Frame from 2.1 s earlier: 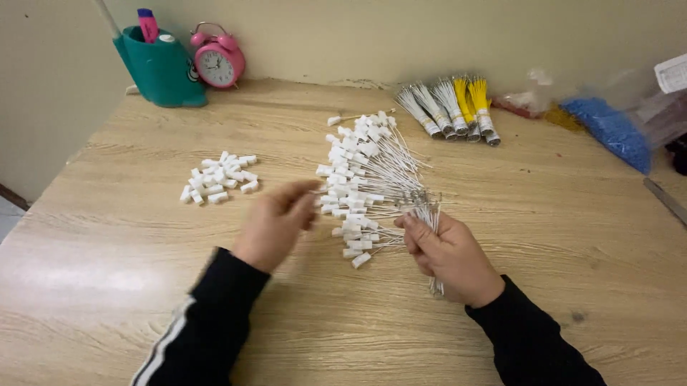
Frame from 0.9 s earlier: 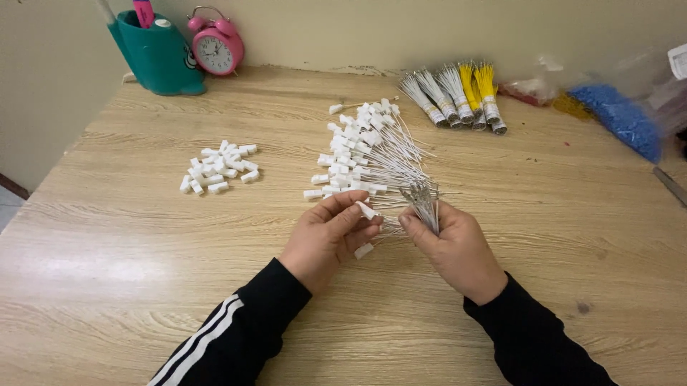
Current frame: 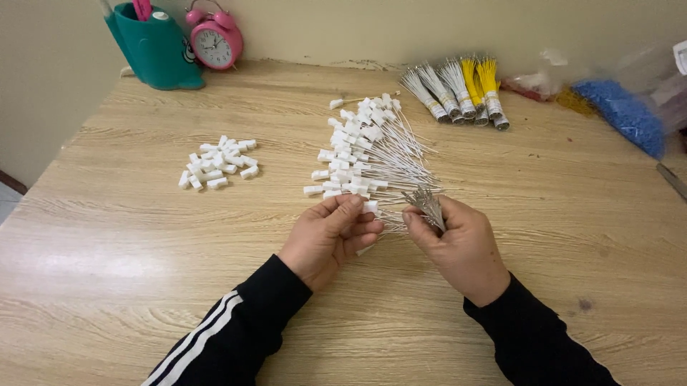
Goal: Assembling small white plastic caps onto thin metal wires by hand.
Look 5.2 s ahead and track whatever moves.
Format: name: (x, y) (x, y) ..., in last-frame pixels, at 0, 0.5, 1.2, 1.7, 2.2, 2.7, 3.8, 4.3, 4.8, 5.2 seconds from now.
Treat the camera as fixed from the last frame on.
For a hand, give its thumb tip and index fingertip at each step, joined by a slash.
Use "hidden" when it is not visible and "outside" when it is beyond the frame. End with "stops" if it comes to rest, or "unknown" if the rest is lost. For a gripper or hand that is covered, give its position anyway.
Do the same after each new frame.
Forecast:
bundle of thin white wires: (432, 214) (429, 216) (417, 220) (413, 219) (414, 220) (446, 211) (422, 224) (426, 222) (435, 217) (435, 217)
small white plastic cap: (369, 207) (370, 211) (376, 216) (376, 216) (377, 218) (372, 213) hidden hidden hidden hidden
left hand: (358, 198)/(366, 203) (360, 196)/(363, 208) (367, 203)/(364, 217) (368, 204)/(364, 217) (370, 205)/(366, 218) (369, 206)/(363, 209) (372, 207)/(376, 208) (369, 210)/(373, 210) (279, 177)/(279, 165) (255, 175)/(256, 169)
right hand: (406, 213)/(405, 214) (406, 215)/(404, 216) (398, 221)/(395, 221) (397, 224)/(392, 223) (394, 222)/(389, 221) (421, 193)/(411, 216) (399, 215)/(397, 230) (397, 217)/(395, 223) (408, 215)/(414, 232) (407, 214)/(422, 237)

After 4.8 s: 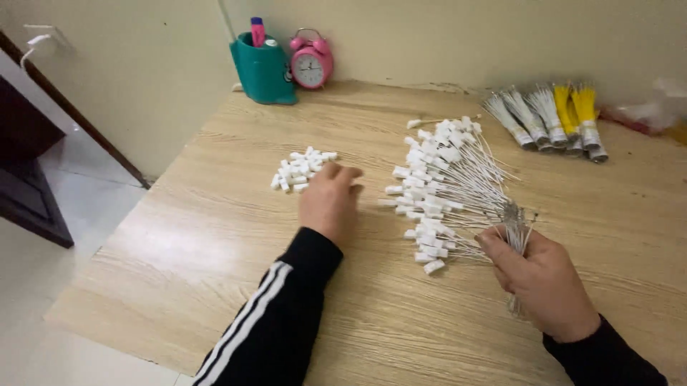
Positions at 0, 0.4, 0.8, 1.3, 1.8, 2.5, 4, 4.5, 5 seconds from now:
bundle of thin white wires: (516, 242) (516, 242) (513, 242) (505, 243) (503, 244) (494, 245) (498, 242) (492, 240) (491, 238)
left hand: (357, 186)/(359, 175) (334, 182)/(335, 177) (426, 219)/(438, 197) (444, 233)/(450, 217) (441, 230)/(442, 215) (443, 234)/(442, 219) (444, 231)/(442, 222) (446, 229)/(442, 220) (456, 232)/(451, 221)
right hand: (487, 236)/(491, 254) (485, 235)/(500, 260) (488, 238)/(498, 265) (481, 247)/(483, 259) (481, 249)/(485, 259) (476, 250)/(482, 261) (476, 239)/(475, 240) (472, 241)/(473, 244) (475, 245)/(474, 246)

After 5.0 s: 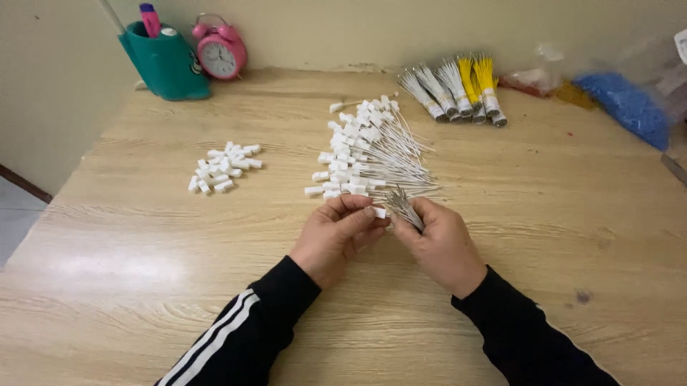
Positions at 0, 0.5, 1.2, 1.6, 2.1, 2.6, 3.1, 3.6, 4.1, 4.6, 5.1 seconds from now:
bundle of thin white wires: (408, 212) (419, 204) (462, 185) (440, 196) (431, 208) (426, 211) (429, 211) (427, 215) (422, 220) (416, 222) (413, 222)
small white plastic cap: hidden hidden hidden hidden (369, 203) (368, 208) (367, 213) (370, 206) (377, 213) (379, 214) (384, 216)
small white plastic cap: hidden hidden hidden hidden (374, 219) (358, 235) (350, 240) (346, 239) hidden hidden hidden
left hand: (377, 211)/(372, 202) (372, 210)/(369, 202) (262, 171)/(261, 163) (313, 161)/(310, 153) (362, 198)/(372, 188) (364, 203)/(372, 187) (361, 196)/(363, 191) (364, 192)/(360, 196) (372, 200)/(364, 202) (377, 203)/(366, 206) (383, 206)/(373, 211)
right hand: (394, 222)/(394, 222) (404, 210)/(410, 231) (439, 184)/(449, 218) (417, 203)/(417, 215) (404, 214)/(402, 216) (402, 213)/(400, 219) (402, 219)/(401, 218) (400, 219)/(405, 222) (402, 225)/(415, 230) (397, 226)/(404, 229) (396, 226)/(395, 222)

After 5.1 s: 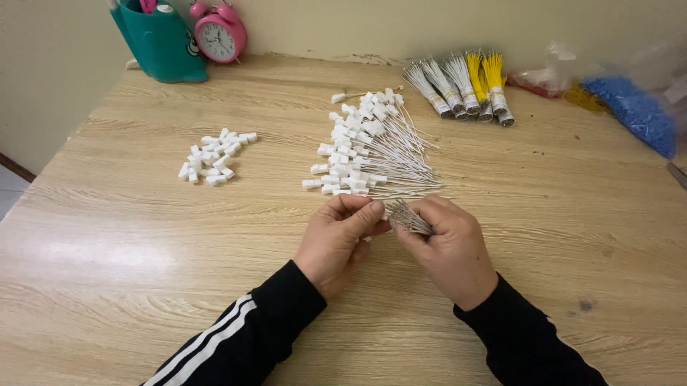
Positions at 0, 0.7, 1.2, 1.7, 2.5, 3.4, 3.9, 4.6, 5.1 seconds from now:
bundle of thin white wires: (413, 220) (439, 212) (422, 224) (426, 215) (430, 215) (433, 210) (426, 211) (439, 204) (426, 217)
small white plastic cap: hidden hidden hidden (354, 220) (362, 198) (376, 211) (389, 217) hidden hidden
left hand: (383, 202)/(372, 207) (384, 203)/(374, 189) (394, 208)/(395, 207) (357, 231)/(364, 184) (361, 201)/(374, 184) (369, 201)/(382, 196) (384, 213)/(388, 207) (386, 212)/(384, 207) (386, 204)/(387, 189)
right hand: (396, 224)/(394, 220) (417, 195)/(410, 231) (403, 215)/(400, 241) (404, 210)/(401, 227) (402, 216)/(400, 215) (408, 218)/(411, 223) (405, 223)/(411, 229) (422, 200)/(409, 220) (404, 208)/(409, 246)

